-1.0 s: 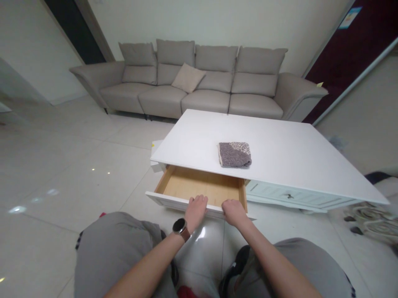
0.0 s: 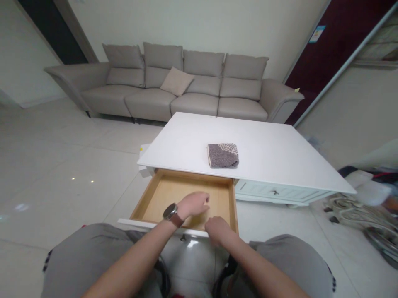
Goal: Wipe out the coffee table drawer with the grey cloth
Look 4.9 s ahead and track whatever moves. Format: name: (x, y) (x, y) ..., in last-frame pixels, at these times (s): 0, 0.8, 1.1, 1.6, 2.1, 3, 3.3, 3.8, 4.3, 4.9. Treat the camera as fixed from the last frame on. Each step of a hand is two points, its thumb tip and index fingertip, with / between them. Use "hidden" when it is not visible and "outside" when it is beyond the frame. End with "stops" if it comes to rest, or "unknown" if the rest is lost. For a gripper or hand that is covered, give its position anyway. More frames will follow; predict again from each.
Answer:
grey patterned cloth: (223, 156) (212, 172) (196, 204) (199, 202) (196, 193) (192, 204) (169, 185) (166, 187) (171, 180) (191, 184)
left hand: (207, 208)/(207, 205) (218, 174)/(217, 174) (203, 189)/(205, 189) (193, 186)/(195, 190) (199, 197)/(196, 186) (189, 196)/(189, 188) (169, 185)/(170, 179) (163, 182)/(162, 183) (168, 178)/(164, 173) (187, 179)/(184, 174)

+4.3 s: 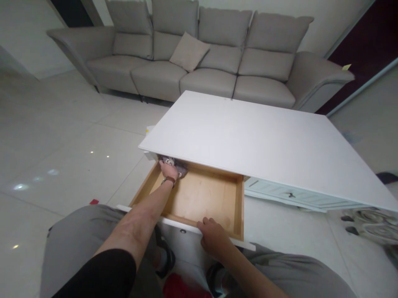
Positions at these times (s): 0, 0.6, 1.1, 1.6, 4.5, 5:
grey patterned cloth: (175, 168) (195, 174) (191, 170) (184, 170) (221, 177) (175, 166)
left hand: (172, 166)/(168, 159) (191, 169)/(189, 163) (192, 170)/(190, 164) (181, 168)/(177, 161) (224, 177)/(227, 175) (175, 171)/(179, 163)

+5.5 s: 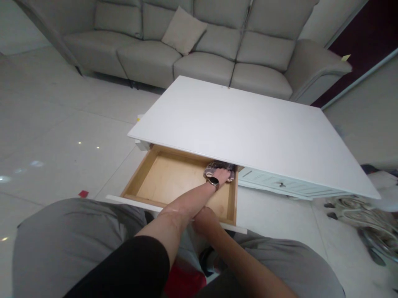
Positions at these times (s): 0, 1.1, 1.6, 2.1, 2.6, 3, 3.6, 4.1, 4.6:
grey patterned cloth: (220, 171) (198, 168) (167, 160) (186, 178) (168, 170) (151, 163) (156, 157) (152, 158) (145, 167)
left hand: (232, 179)/(231, 176) (205, 176)/(211, 171) (173, 168)/(173, 163) (189, 184)/(192, 181) unknown
right hand: (195, 219)/(190, 213) (194, 223)/(190, 219) stops

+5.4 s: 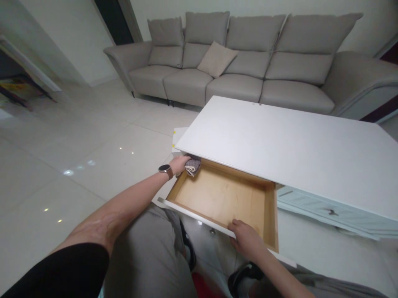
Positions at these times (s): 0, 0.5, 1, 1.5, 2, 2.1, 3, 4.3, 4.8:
grey patterned cloth: (193, 166) (191, 167) (187, 173) (187, 176) (192, 167) (193, 165) (188, 172) hidden (162, 180)
left hand: (187, 165)/(191, 161) (186, 168)/(191, 163) (181, 177)/(185, 173) (180, 178)/(183, 175) (188, 166)/(190, 164) (189, 164)/(191, 163) (183, 172)/(183, 170) unknown

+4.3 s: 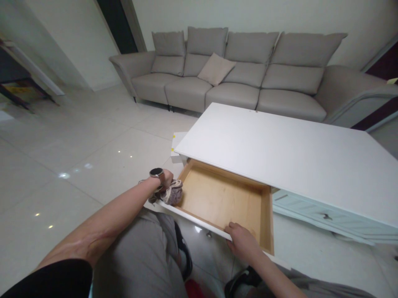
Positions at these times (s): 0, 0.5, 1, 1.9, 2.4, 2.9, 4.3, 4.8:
grey patterned cloth: hidden (160, 182) (180, 176) (183, 178) (177, 196) (196, 205) (211, 211) (207, 209)

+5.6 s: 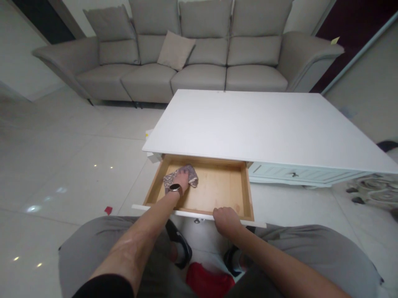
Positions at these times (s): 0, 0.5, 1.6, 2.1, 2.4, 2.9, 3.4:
grey patterned cloth: (182, 178) (226, 184) (230, 175) (233, 199) (232, 199) (221, 182) (232, 202)
left hand: (188, 180)/(189, 173) (225, 186)/(234, 186) (234, 179)/(238, 174) (232, 206)/(235, 209) (233, 206)/(238, 209) (223, 188)/(230, 188) (237, 212)/(243, 215)

